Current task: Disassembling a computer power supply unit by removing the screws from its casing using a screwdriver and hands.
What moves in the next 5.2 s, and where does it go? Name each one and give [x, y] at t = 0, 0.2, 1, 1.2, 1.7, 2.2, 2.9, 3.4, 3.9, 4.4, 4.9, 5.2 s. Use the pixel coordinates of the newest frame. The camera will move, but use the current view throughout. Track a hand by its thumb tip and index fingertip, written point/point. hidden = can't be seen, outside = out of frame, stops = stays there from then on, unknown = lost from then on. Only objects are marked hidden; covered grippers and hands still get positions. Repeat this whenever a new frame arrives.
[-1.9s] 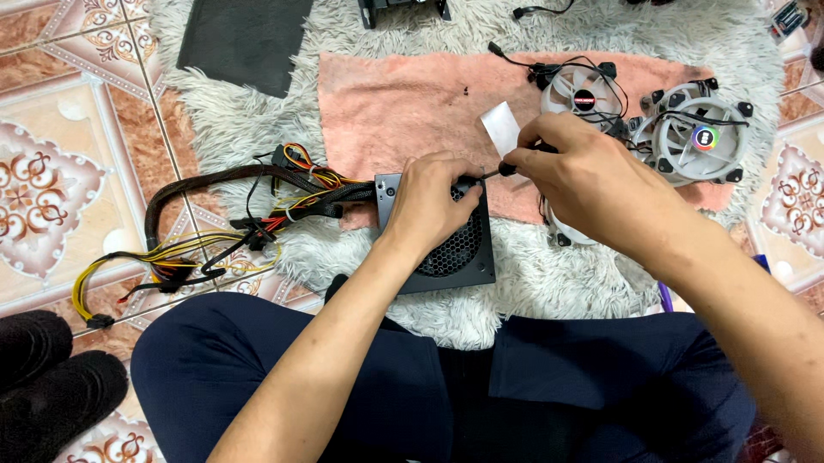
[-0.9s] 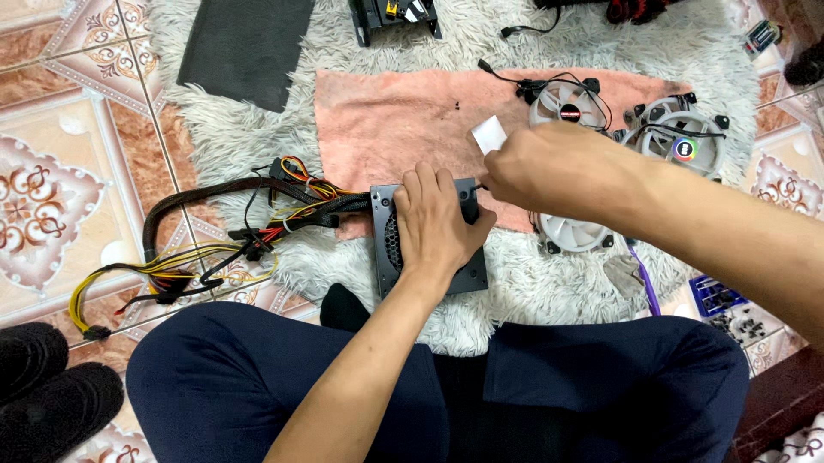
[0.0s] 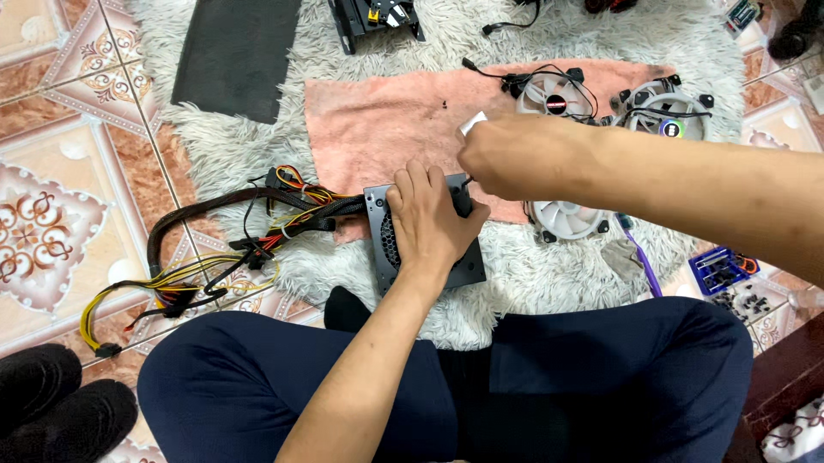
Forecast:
black-handled screwdriver: [471, 177] [480, 172] [485, 175] [475, 180] [476, 178] [478, 177] [474, 179] [482, 175] stops
left hand: [467, 212]/[440, 190] [466, 208]/[442, 187] [470, 214]/[442, 192] [470, 213]/[444, 192] [473, 209]/[442, 193] [468, 210]/[441, 193] [467, 208]/[437, 185] [345, 174]/[371, 169] [372, 159]/[373, 160] [465, 235]/[454, 225] [473, 232]/[457, 227] [474, 233]/[461, 228]
right hand: [500, 170]/[496, 171] [466, 146]/[487, 168] [506, 169]/[494, 172] [496, 176]/[506, 175] [484, 172]/[503, 187] [501, 189]/[470, 166] [477, 186]/[492, 189] [509, 184]/[505, 177] [497, 185]/[479, 158] [481, 172]/[498, 191] [492, 176]/[495, 184] [479, 168]/[486, 174]

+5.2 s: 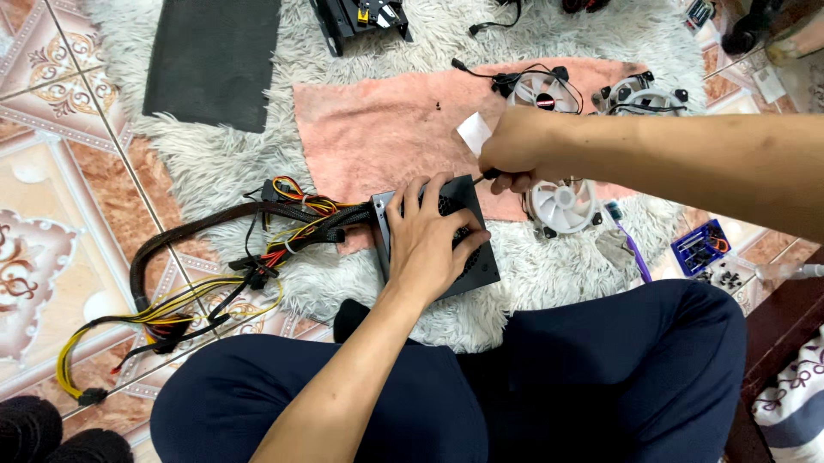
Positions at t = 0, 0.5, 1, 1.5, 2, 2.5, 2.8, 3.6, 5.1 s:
black-handled screwdriver: [492, 174] [483, 181] [498, 185] [520, 205] [498, 204] [448, 177] [459, 170] [401, 190] [533, 235]
left hand: [487, 237]/[473, 233] [485, 235]/[472, 231] [481, 233]/[470, 227] [418, 221]/[405, 208] [424, 213]/[416, 211] [399, 203]/[391, 204] [398, 206]/[392, 195] [366, 232]/[380, 219] [376, 205]/[377, 196]
right hand: [486, 171]/[493, 177] [520, 174]/[519, 182] [500, 191]/[510, 197] [501, 223]/[486, 200] [478, 223]/[465, 195] [422, 177]/[460, 206] [443, 175]/[444, 172] [399, 197]/[406, 200] [544, 238]/[526, 227]

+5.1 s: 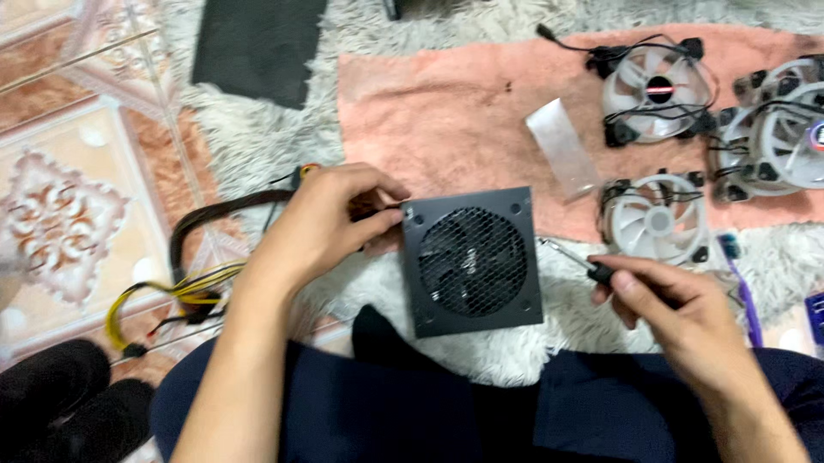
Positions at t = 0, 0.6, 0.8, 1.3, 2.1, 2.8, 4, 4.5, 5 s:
black-handled screwdriver: [603, 273] [582, 295] [583, 293] [590, 262] [606, 268] outside [619, 371] [611, 359] [598, 343]
left hand: [402, 218]/[404, 207] [554, 275]/[562, 259] [540, 266]/[547, 255] [500, 234]/[497, 237] [459, 238]/[447, 237] outside [536, 328]/[543, 309] [534, 336]/[535, 313] [547, 335]/[547, 310]
right hand: [617, 281]/[595, 259] [586, 301]/[564, 282] [588, 298]/[564, 280] [592, 277]/[577, 244] [631, 272]/[617, 264] outside [594, 370]/[595, 358] [584, 360]/[584, 344] [574, 345]/[580, 338]

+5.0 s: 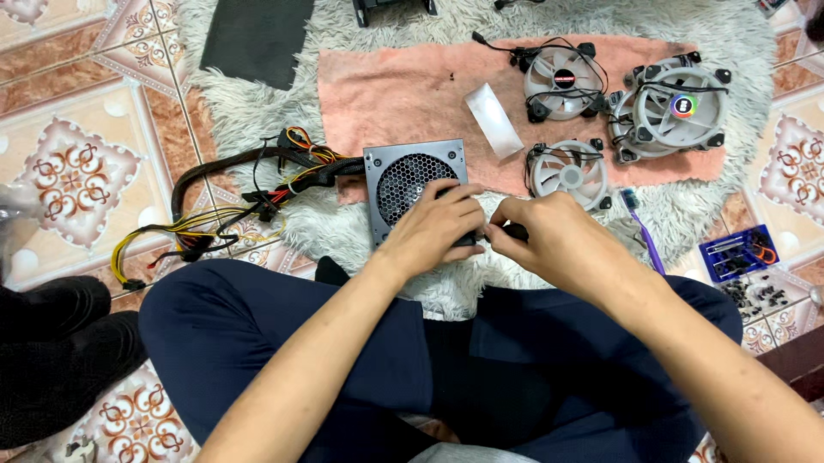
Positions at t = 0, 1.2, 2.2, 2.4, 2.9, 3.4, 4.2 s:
black-handled screwdriver: [507, 230] [493, 217] hidden hidden hidden hidden hidden
left hand: [482, 250]/[480, 228] [484, 256]/[479, 233] [476, 248]/[476, 241] [475, 252]/[464, 250] [468, 255]/[470, 237] [475, 257]/[483, 235] [470, 253]/[476, 240]
right hand: [490, 230]/[497, 231] [476, 226]/[489, 240] [502, 238]/[471, 235] [498, 229]/[488, 230] [470, 254]/[482, 226] [491, 242]/[475, 228] [465, 252]/[475, 223]

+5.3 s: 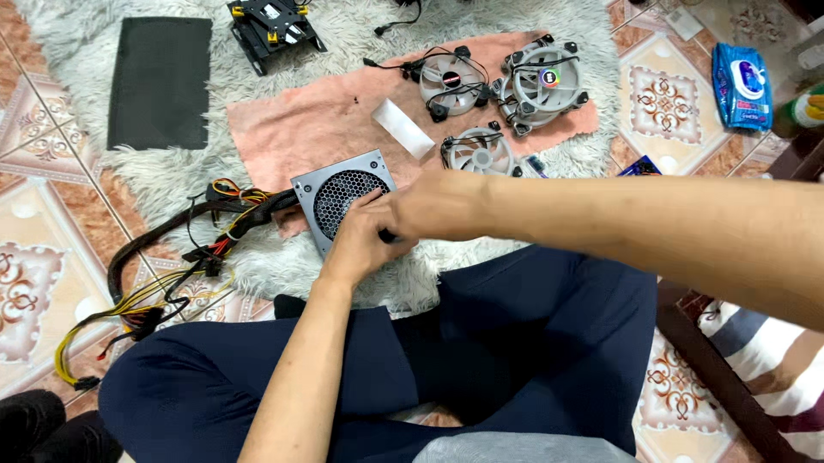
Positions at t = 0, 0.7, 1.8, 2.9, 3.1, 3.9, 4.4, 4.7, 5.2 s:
black-handled screwdriver: hidden hidden [426, 218] [477, 209] [459, 226] stops
small black screw: [355, 99] [355, 99] [355, 99] [355, 99] [355, 99] [357, 83] [317, 192] hidden hidden
left hand: [418, 243]/[411, 232] [413, 243]/[398, 199] [390, 261]/[365, 173] [403, 243]/[391, 192] [407, 277]/[416, 221] [246, 154]/[244, 148] [307, 187]/[320, 184] [288, 205]/[290, 208] [298, 260]/[302, 260]
right hand: [408, 226]/[413, 223] [422, 227]/[436, 235] [413, 227]/[422, 215] [471, 218]/[469, 205] [429, 147]/[425, 144] [361, 93]/[358, 85] [315, 194]/[309, 180] [344, 211]/[333, 204] [328, 258]/[323, 257]

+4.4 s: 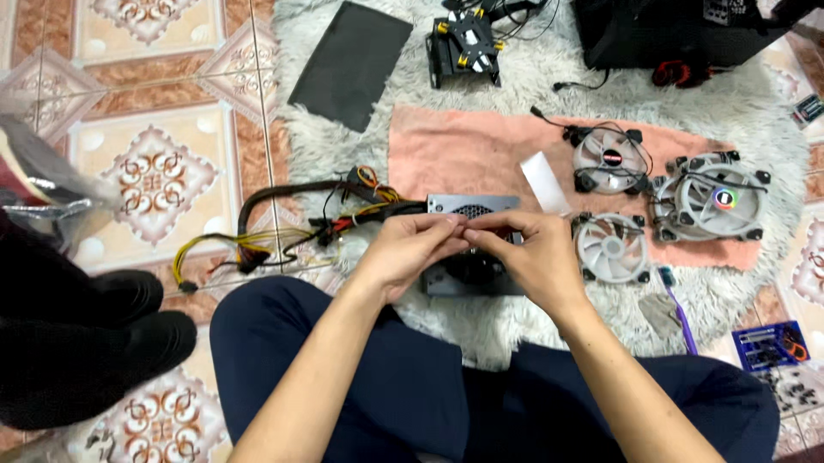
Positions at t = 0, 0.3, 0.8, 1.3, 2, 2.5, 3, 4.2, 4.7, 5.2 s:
black-handled screwdriver: [560, 307] [560, 307] [560, 307] [560, 307] [560, 307] [560, 307] [560, 307] [552, 299] [492, 307] [444, 299]
left hand: [455, 219]/[463, 219] [427, 225]/[424, 226] [408, 274]/[408, 274] [423, 290]/[424, 283] [439, 288]/[428, 283] [418, 285]/[418, 289] [409, 287]/[412, 286] [420, 282]/[411, 272] [418, 291]/[422, 277] [420, 294]/[424, 284]
right hand: [467, 233]/[467, 219] [480, 257]/[473, 246] [441, 289]/[436, 286] [432, 289]/[428, 289] [435, 291]/[438, 288] [450, 291]/[443, 295] [451, 287]/[447, 292] [553, 319]/[562, 310] [499, 316]/[492, 303] [455, 308]/[447, 301]

